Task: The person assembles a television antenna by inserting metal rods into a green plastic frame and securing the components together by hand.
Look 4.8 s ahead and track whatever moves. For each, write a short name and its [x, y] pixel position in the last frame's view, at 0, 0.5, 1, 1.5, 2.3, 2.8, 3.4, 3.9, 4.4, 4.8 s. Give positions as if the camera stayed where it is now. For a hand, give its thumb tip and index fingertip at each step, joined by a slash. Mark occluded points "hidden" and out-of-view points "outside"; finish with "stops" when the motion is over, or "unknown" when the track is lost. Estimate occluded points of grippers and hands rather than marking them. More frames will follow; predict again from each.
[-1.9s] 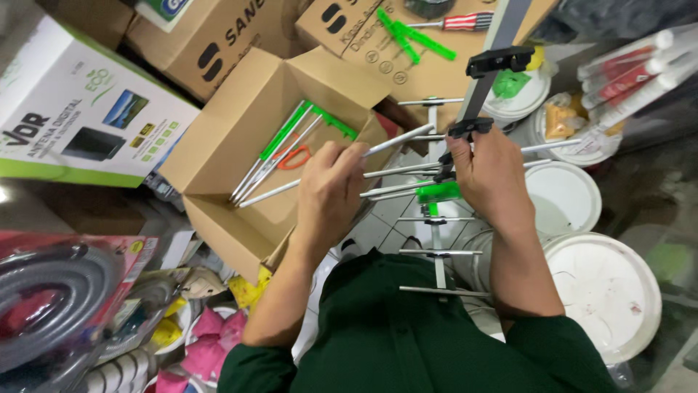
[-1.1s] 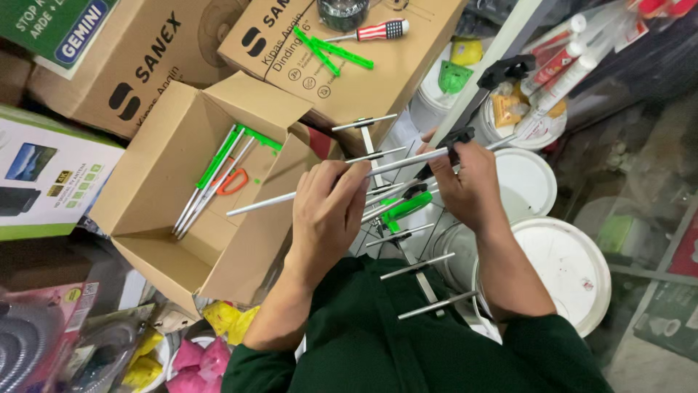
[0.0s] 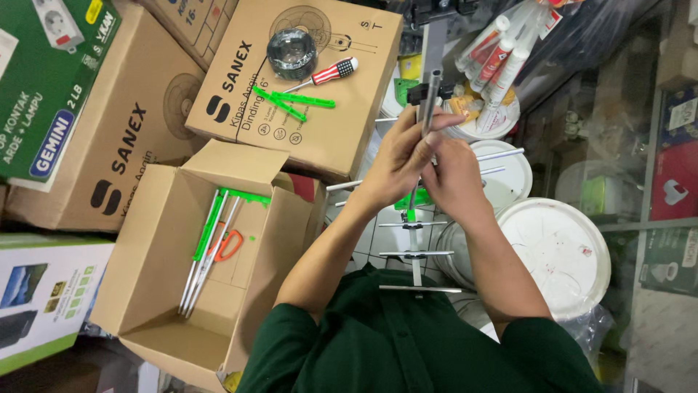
TV antenna with green housing: [414, 191] [407, 184] [412, 174] [425, 176] [420, 155] [402, 164] [392, 170] stops
aluminium rod: [429, 115] [424, 111] [506, 137] [459, 129] [473, 113] [486, 137] [532, 124] [523, 124] [524, 120] [523, 116]
left hand: [437, 136]/[458, 120] [436, 123]/[455, 96] [396, 108]/[447, 89] [407, 156]/[420, 124] [423, 147]/[427, 121] [412, 132]/[420, 120] [399, 133]/[406, 125] stops
right hand: [420, 160]/[423, 144] [433, 156]/[446, 131] [443, 149]/[455, 136] [428, 141]/[429, 137] [433, 123]/[436, 116] [475, 147]/[472, 119] [447, 123]/[453, 112] [447, 121]/[447, 112] [437, 120]/[441, 107] [433, 123]/[431, 100]

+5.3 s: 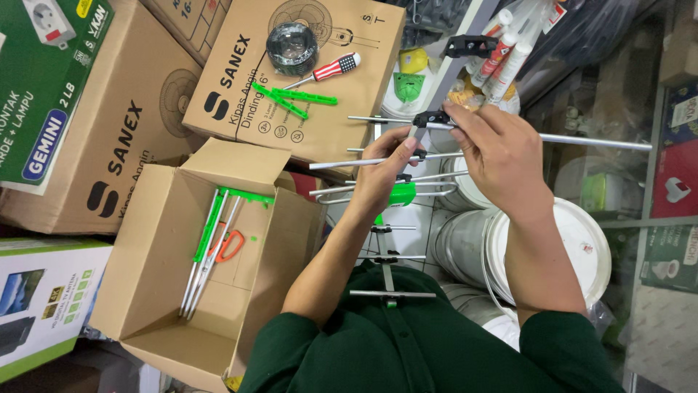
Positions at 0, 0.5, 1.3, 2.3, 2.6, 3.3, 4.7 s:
TV antenna with green housing: [404, 179] [404, 180] [404, 183] [405, 185] [408, 185] [416, 189] [402, 197]
aluminium rod: [540, 136] [540, 137] [526, 132] [521, 124] [520, 128] [477, 133] [373, 119]
left hand: [411, 142]/[419, 132] [412, 142]/[421, 133] [411, 145]/[418, 137] [411, 145]/[419, 138] [412, 153]/[411, 134] [402, 172]/[408, 154] [376, 167]/[382, 161]
right hand: [451, 132]/[448, 107] [450, 134]/[451, 106] [446, 129]/[445, 109] [444, 132]/[444, 107] [437, 131]/[448, 113] [442, 132]/[453, 106] [366, 125]/[359, 97]

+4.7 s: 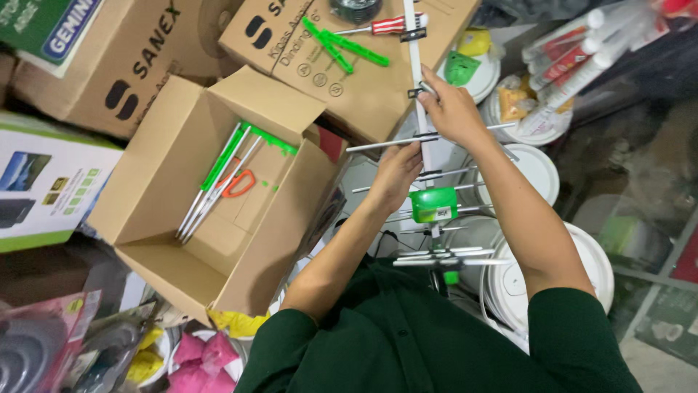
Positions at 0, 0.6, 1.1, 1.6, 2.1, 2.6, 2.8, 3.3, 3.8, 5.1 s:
TV antenna with green housing: [431, 183] [424, 175] [417, 160] [408, 160] [402, 154] [394, 149] [384, 147] [387, 153] [384, 143] [381, 146]
aluminium rod: [430, 92] [415, 83] [416, 71] [412, 70] [416, 64] [420, 70] [425, 85] [435, 75] [446, 64] [436, 75]
left hand: [414, 144]/[420, 139] [396, 126]/[409, 127] [381, 205]/[406, 174] [357, 205]/[371, 200] [393, 193]/[394, 189] [392, 182]/[394, 179] [378, 182]/[384, 177] [379, 192]/[384, 185] [381, 180]/[389, 182] [338, 109]/[339, 97]
right hand: [420, 96]/[422, 62] [405, 86]/[406, 78] [405, 74]/[406, 76] [401, 72]/[402, 79] [404, 65]/[403, 75] [398, 59]/[407, 61] [404, 46]/[415, 39] [403, 68]/[405, 38] [388, 74]/[386, 40] [387, 75]/[386, 39]

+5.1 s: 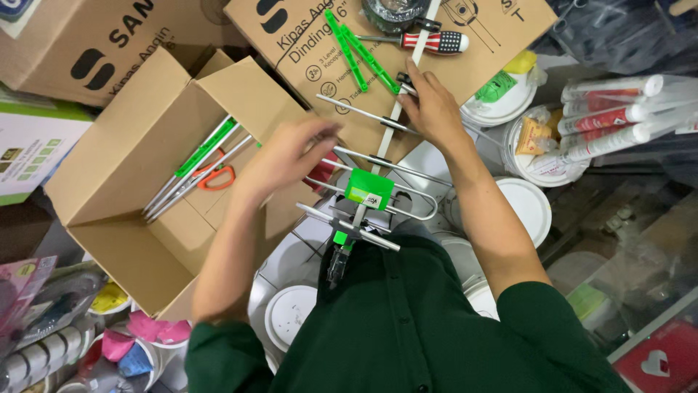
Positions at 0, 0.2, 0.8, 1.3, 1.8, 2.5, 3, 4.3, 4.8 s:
aluminium rod: [453, 116] [455, 117] [460, 105] [499, 94] [498, 95] [487, 101] [471, 102] [466, 99] [465, 103]
left hand: [330, 143]/[336, 127] [385, 99]/[389, 84] [404, 86]/[395, 78] [404, 88]/[395, 80] [404, 86]/[396, 78] [404, 88]/[396, 81] [403, 87]/[395, 81] [402, 86]/[397, 82] [404, 90]/[389, 87]
right hand: [399, 99]/[409, 58] [402, 98]/[411, 57] [415, 93]/[422, 62] [419, 78]/[419, 75] [426, 83]/[415, 74] [423, 80]/[426, 83] [417, 82]/[419, 86] [429, 87]/[432, 89] [446, 102]/[454, 96]

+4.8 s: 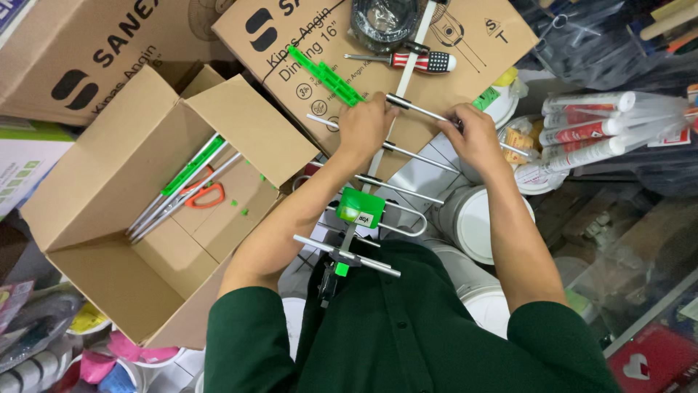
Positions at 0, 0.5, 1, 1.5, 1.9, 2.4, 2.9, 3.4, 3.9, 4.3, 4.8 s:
aluminium rod: [458, 126] [458, 121] [427, 109] [428, 108] [425, 107] [421, 106] [415, 103] stops
left hand: [398, 110]/[383, 107] [395, 125]/[385, 115] stops
right hand: [440, 124]/[447, 118] [438, 117]/[445, 115] [409, 103]/[415, 107] [435, 113]/[437, 115] [434, 113]/[436, 111] [429, 110]/[433, 109] [422, 106]/[427, 108] [421, 111]/[426, 103] [434, 115]/[438, 111] stops

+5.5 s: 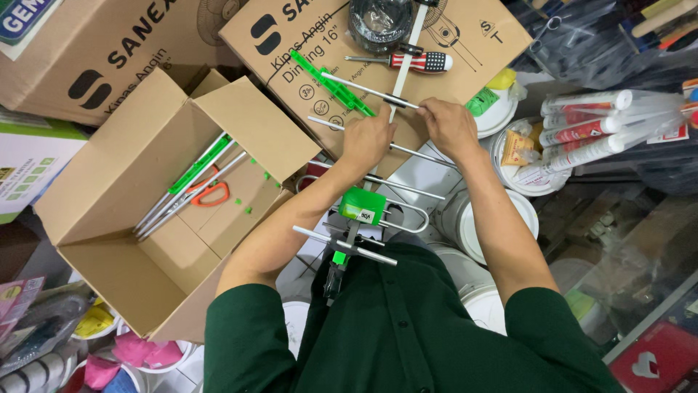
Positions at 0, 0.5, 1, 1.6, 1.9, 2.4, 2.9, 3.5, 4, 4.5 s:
TV antenna with green housing: [369, 186] [366, 188] [366, 189] [365, 189] [367, 179] [370, 174] [369, 174] [361, 179] [365, 180] [380, 168]
aluminium rod: [400, 100] [394, 103] [394, 103] [393, 102] [394, 89] [394, 85] [396, 85] [390, 91] [386, 68] [391, 61]
left hand: [396, 125]/[385, 117] [393, 127]/[382, 118] [391, 129]/[380, 119] [390, 134]/[376, 120] [386, 136]/[375, 121] [386, 129]/[376, 115] [383, 129]/[375, 116] [283, 190]/[320, 189] [262, 196]/[310, 199] [291, 190]/[310, 178]
right hand: [420, 111]/[422, 109] [485, 78]/[473, 80] [469, 104]/[465, 99] [435, 125]/[425, 108] [436, 111]/[428, 97] [435, 104]/[434, 87] [388, 195]/[388, 179] [372, 200]/[377, 193] [385, 187]/[384, 178] [403, 172]/[408, 165]

